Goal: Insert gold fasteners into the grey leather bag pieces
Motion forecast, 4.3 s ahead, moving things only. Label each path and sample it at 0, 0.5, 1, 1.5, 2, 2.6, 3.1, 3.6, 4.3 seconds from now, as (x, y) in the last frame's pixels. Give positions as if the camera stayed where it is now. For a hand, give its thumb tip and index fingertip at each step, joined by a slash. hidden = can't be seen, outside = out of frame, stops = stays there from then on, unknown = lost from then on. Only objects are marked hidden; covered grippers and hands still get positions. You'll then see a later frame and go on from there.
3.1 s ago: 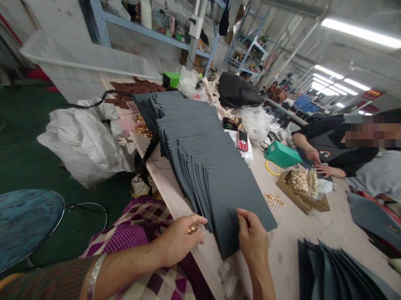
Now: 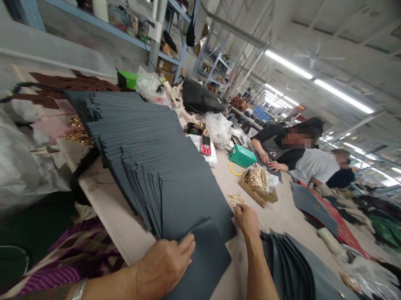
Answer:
grey leather panel: (200, 262) (193, 276) (183, 290) outside outside (193, 288) outside (318, 277) (318, 277)
handful of gold fasteners: hidden hidden hidden hidden hidden hidden hidden (180, 279) (162, 257)
gold fastener stud: hidden hidden hidden hidden hidden (196, 244) outside hidden hidden
right hand: (239, 207)/(235, 207) (235, 209)/(235, 214) (207, 241)/(207, 243) (191, 239)/(191, 245) (192, 238)/(195, 242) (208, 222)/(217, 238) outside outside/(298, 295) (187, 250)/(184, 256)

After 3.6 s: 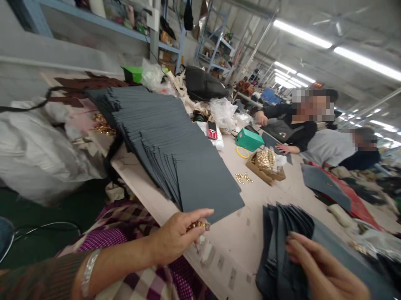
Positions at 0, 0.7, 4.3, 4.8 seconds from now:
grey leather panel: (207, 185) (207, 185) (224, 218) (214, 231)
handful of gold fasteners: (198, 226) (183, 212) hidden hidden
left hand: (206, 228)/(214, 214) (183, 212)/(193, 202) (210, 228)/(214, 212) unknown
right hand: (297, 251)/(296, 240) (201, 208)/(200, 214) (249, 183)/(246, 184) (245, 182)/(245, 188)

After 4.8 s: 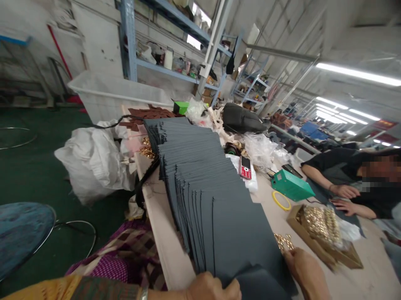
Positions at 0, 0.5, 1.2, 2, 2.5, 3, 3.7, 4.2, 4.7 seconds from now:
grey leather panel: (241, 229) (241, 229) (241, 229) (241, 229) (241, 229) (241, 229) (241, 229) (241, 229) (239, 249)
handful of gold fasteners: hidden hidden hidden hidden (232, 299) outside hidden hidden (193, 272)
right hand: (288, 250)/(287, 259) (246, 288)/(243, 291) (238, 283)/(240, 291) (259, 281)/(264, 285) unknown

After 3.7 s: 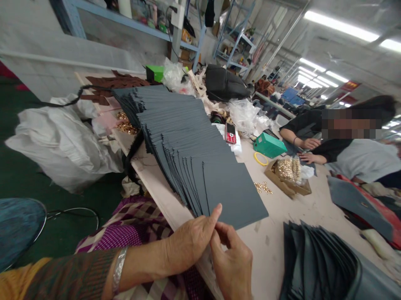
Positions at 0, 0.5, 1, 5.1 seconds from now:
grey leather panel: (233, 193) (233, 193) (227, 197) (239, 239)
left hand: (208, 234)/(222, 209) (208, 230)/(220, 203) (203, 219)/(202, 202) (229, 232)/(233, 217)
right hand: (215, 231)/(211, 226) (213, 220)/(209, 217) (238, 200)/(234, 200) unknown

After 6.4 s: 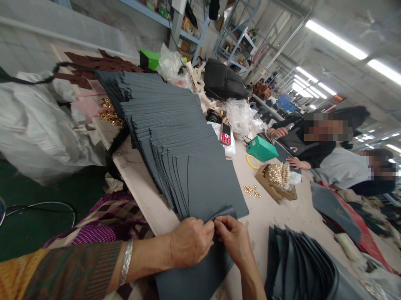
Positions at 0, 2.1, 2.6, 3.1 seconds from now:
grey leather panel: (202, 270) (203, 257) (269, 286) outside
right hand: (215, 220)/(212, 223) (221, 252)/(232, 240) unknown

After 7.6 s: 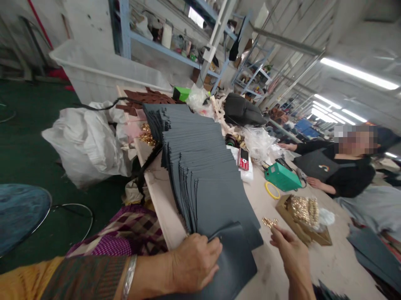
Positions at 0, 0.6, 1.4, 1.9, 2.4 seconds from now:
grey leather panel: (226, 268) (209, 292) (203, 297) (209, 289) (220, 293)
gold fastener stud: hidden hidden (221, 243) (226, 237) (234, 238)
left hand: (219, 273)/(223, 250) (218, 271)/(219, 254) (216, 269)/(219, 255) (216, 256)/(224, 245) (223, 253)/(221, 237)
right hand: (269, 229)/(268, 231) (222, 237)/(220, 241) (219, 235)/(224, 240) outside outside

